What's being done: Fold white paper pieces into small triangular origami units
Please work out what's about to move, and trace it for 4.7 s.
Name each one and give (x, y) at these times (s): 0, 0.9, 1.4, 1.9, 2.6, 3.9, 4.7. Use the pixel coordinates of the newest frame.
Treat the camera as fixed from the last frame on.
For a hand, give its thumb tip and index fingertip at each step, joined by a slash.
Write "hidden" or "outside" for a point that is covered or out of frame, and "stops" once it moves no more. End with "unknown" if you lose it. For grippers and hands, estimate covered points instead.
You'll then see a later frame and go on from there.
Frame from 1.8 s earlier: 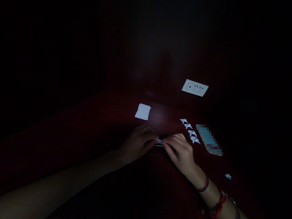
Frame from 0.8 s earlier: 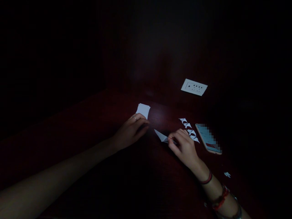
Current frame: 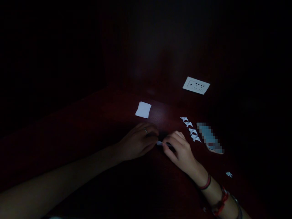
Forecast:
creased white paper square: (159, 143) (158, 143) (159, 138) (159, 138) (160, 141) (154, 132) (155, 144)
left hand: (156, 142)/(159, 142) (155, 139)/(158, 139) (156, 136)/(159, 137) (155, 135)/(154, 139) (156, 141)/(158, 136) (149, 126)/(148, 129) (153, 137)/(154, 135)
right hand: (165, 145)/(163, 146) (165, 143)/(162, 144) (167, 139)/(163, 129) (167, 140)/(166, 129) (168, 139)/(165, 135) (175, 137)/(174, 140) (164, 148)/(158, 142)

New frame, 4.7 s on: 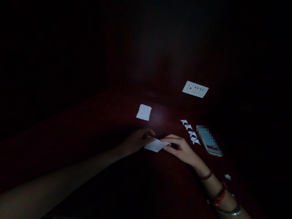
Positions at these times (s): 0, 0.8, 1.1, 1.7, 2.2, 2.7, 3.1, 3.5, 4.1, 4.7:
creased white paper square: (156, 145) (160, 142) (158, 139) (159, 141) (158, 148) (157, 149) (156, 150) stops
left hand: (154, 138)/(155, 136) (157, 142)/(158, 141) (155, 137)/(154, 138) (153, 140)/(152, 139) (153, 149)/(155, 147) (151, 150)/(156, 148) (151, 150)/(157, 148) (152, 150)/(157, 147) (151, 151)/(156, 148) (153, 151)/(157, 151)
right hand: (165, 148)/(159, 142) (168, 138)/(166, 134) (166, 140)/(166, 137) (167, 142)/(166, 144) (163, 147)/(160, 149) (163, 150)/(160, 152) (163, 153)/(157, 147) (164, 151)/(157, 148) (164, 152)/(157, 146) (160, 153)/(158, 153)

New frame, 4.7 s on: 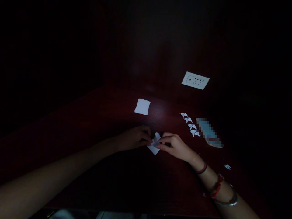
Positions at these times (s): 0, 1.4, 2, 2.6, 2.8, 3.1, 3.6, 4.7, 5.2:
left hand: (151, 144)/(155, 144) (152, 144)/(159, 136) (153, 143)/(155, 127) (152, 138)/(156, 126) (154, 142)/(159, 123) (151, 144)/(159, 123) (151, 143)/(157, 136) (155, 145)/(158, 137) (155, 146)/(159, 139)
right hand: (158, 146)/(156, 146) (159, 144)/(157, 147) (161, 141)/(159, 142) (161, 139)/(161, 140) (160, 140)/(158, 134) (162, 136)/(157, 132) (161, 139)/(155, 137) (161, 141)/(157, 138) (161, 141)/(158, 140)

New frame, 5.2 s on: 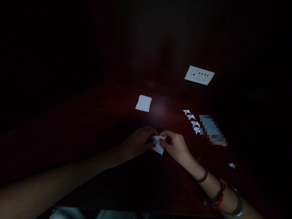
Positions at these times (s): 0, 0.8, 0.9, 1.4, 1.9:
creased white paper square: (158, 145) (158, 147) (158, 146) (158, 136) (158, 137)
left hand: (155, 145)/(159, 138) (156, 142)/(155, 142) (156, 142)/(154, 140) (156, 135)/(157, 137) (156, 135)/(157, 134)

